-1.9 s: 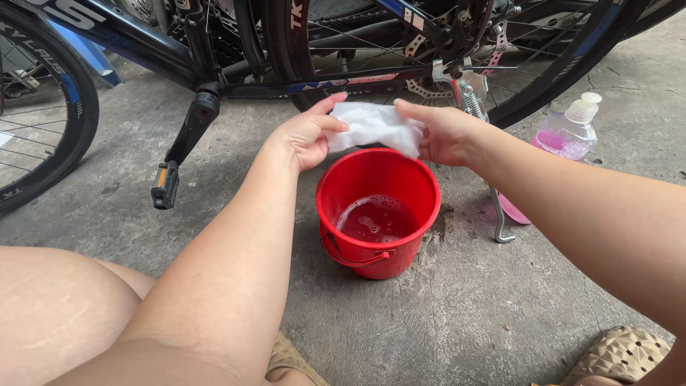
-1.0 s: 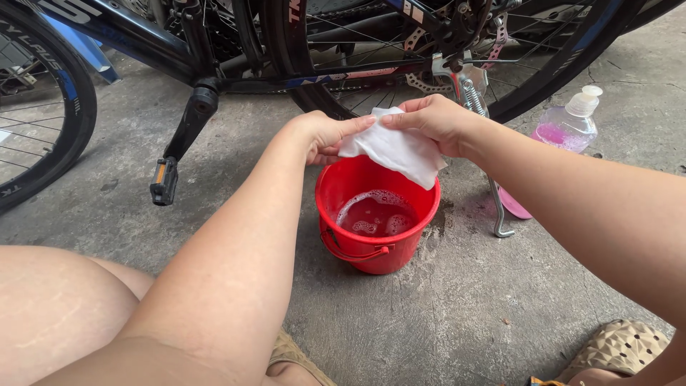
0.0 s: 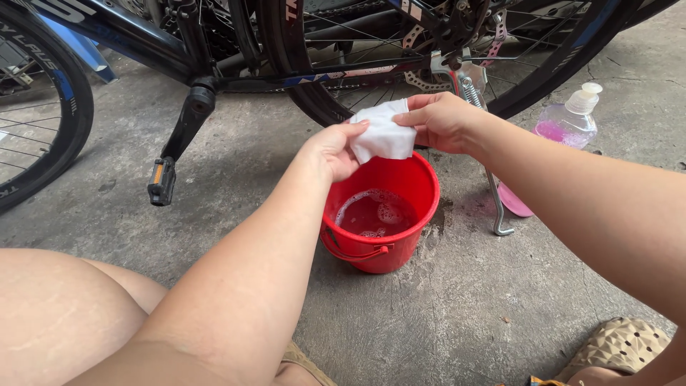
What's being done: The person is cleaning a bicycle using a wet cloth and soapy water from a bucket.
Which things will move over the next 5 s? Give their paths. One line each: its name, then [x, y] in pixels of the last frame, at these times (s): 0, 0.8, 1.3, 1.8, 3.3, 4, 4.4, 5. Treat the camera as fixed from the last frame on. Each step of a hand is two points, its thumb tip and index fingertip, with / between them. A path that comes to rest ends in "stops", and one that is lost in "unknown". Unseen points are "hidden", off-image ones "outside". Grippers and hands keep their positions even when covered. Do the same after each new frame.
white cloth: [383, 131] [309, 60] [325, 76] [345, 70] [404, 17] [411, 33] [463, 58] [468, 99]
left hand: [367, 120]/[371, 116] [322, 62]/[309, 69] [317, 75]/[315, 79] [335, 73]/[335, 78] [398, 3]/[389, 7] [405, 18]/[403, 12] [462, 77]/[466, 81] [470, 94]/[470, 94]
right hand: [397, 115]/[390, 110] [409, 129]/[408, 129] [415, 135]/[411, 137] [406, 161]/[417, 139] [413, 153]/[429, 141] [427, 127]/[423, 127] [464, 136]/[457, 138] [497, 141]/[497, 129]

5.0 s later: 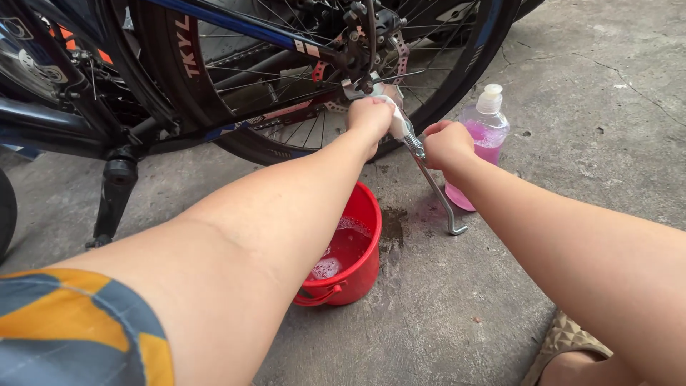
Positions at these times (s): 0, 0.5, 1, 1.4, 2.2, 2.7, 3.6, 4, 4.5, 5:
white cloth: [392, 114] [408, 139] [394, 139] [402, 107] [369, 96] [362, 92] [354, 65] [350, 62] [350, 58] [322, 49]
left hand: [392, 108]/[393, 108] [406, 135]/[409, 130] [383, 125]/[394, 125] [400, 101]/[396, 94] [363, 86]/[358, 83] [352, 86]/[351, 80] [348, 48]/[348, 46] [345, 47]/[346, 43] [344, 57]/[353, 64] [308, 43]/[316, 47]
right hand: [427, 150]/[425, 137] [433, 147]/[424, 140] [436, 149]/[426, 142] [431, 150]/[426, 143] [427, 143]/[420, 137] [423, 144]/[417, 138] [417, 148]/[414, 146] [415, 147]/[413, 145] [415, 147]/[411, 144] [417, 143]/[411, 140]

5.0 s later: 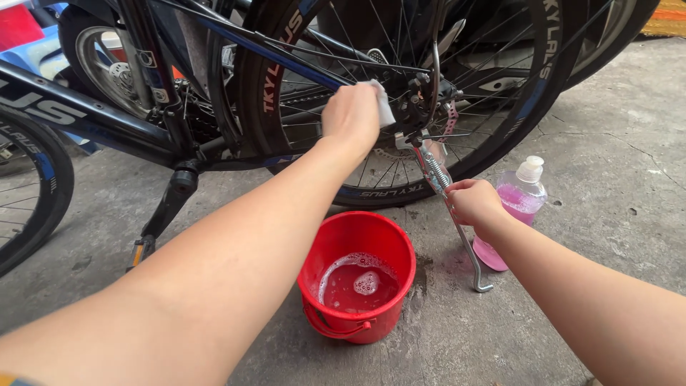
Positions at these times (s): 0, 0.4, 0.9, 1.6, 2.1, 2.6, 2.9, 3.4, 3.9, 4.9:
white cloth: [381, 104] [375, 120] [394, 189] [408, 142] [424, 122] [450, 137] [490, 118] [471, 130] [450, 112] [449, 92]
left hand: [370, 98]/[374, 101] [369, 109]/[374, 109] [387, 191]/[380, 173] [373, 201]/[365, 193] [372, 204]/[370, 202] [370, 204]/[370, 204] [367, 205]/[367, 204] [369, 208]/[368, 206] [368, 213]/[367, 212] [371, 211]/[371, 211]
right hand: [451, 198]/[445, 193] [441, 203]/[437, 200] [403, 181]/[401, 190] [422, 123]/[424, 120] [443, 110]/[436, 109] [462, 124]/[462, 124] [499, 108]/[497, 109] [471, 124]/[481, 119] [459, 111]/[466, 100] [458, 81]/[446, 76]

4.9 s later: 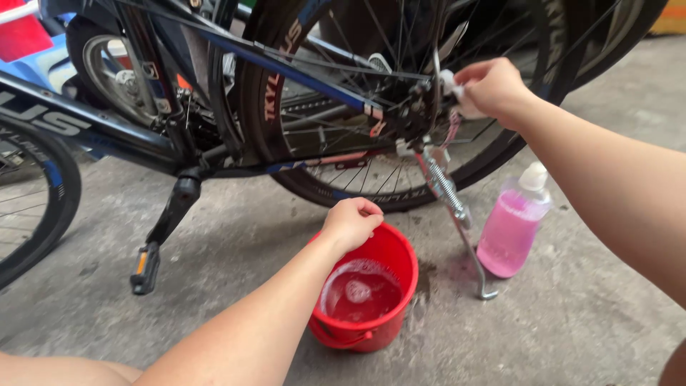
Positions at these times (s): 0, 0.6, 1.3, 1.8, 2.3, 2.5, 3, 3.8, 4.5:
white cloth: [459, 94] [457, 83] [463, 92] [446, 71] [446, 78] [450, 79] [453, 80] [459, 75] [458, 82]
left hand: [379, 216]/[380, 217] [378, 212]/[378, 210] [375, 208]/[376, 205] stops
right hand: [468, 84]/[455, 79] [471, 89]/[462, 83] [471, 93]/[470, 82] [459, 80]/[455, 69] [447, 79]/[446, 69] [447, 80]/[449, 74] [441, 76]/[442, 71] [450, 72]/[452, 65] [442, 74]/[443, 67]

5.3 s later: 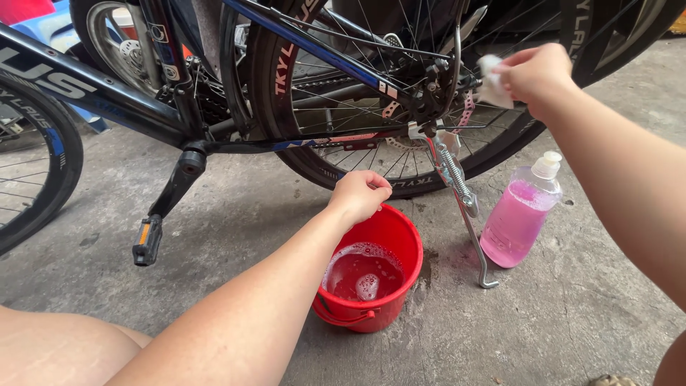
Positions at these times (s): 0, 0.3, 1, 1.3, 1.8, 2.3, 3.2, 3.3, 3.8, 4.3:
white cloth: [493, 83] [465, 90] [460, 98] [458, 103] [484, 79] [483, 103] [484, 74] [480, 69] [484, 117] [385, 196]
right hand: [493, 71]/[496, 66] [472, 87]/[481, 73] [458, 100]/[451, 84] [460, 107]/[455, 87] [496, 79]/[493, 80] [488, 81]/[480, 76] [474, 59]/[464, 51] [477, 62]/[467, 53] [487, 99]/[498, 101] [391, 180]/[381, 177]

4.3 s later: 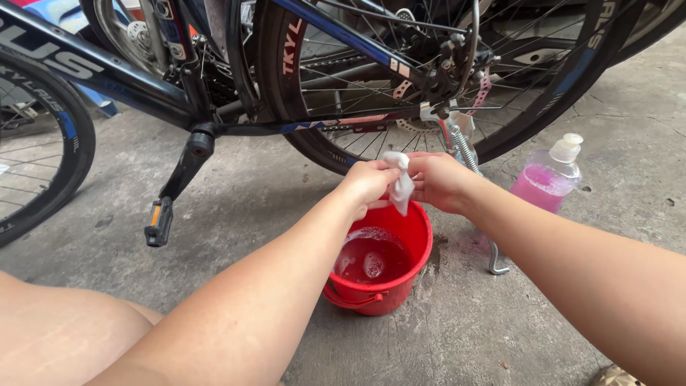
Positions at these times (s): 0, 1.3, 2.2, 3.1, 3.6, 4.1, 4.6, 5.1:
white cloth: [400, 181] [379, 131] [395, 127] [338, 150] [234, 171] [199, 128] [133, 109] [181, 102]
left hand: [397, 171]/[397, 164] [371, 128]/[373, 129] [383, 130]/[385, 130] [333, 141]/[335, 131] [227, 164]/[220, 159] [197, 125]/[192, 122] [125, 103]/[123, 106] [166, 86]/[166, 83]
right hand: [406, 165]/[395, 162] [436, 186]/[429, 186] [436, 189]/[430, 192] [423, 196]/[418, 199] [388, 201]/[387, 195] [385, 200]/[397, 194] [371, 199]/[387, 197] [370, 201]/[386, 196]

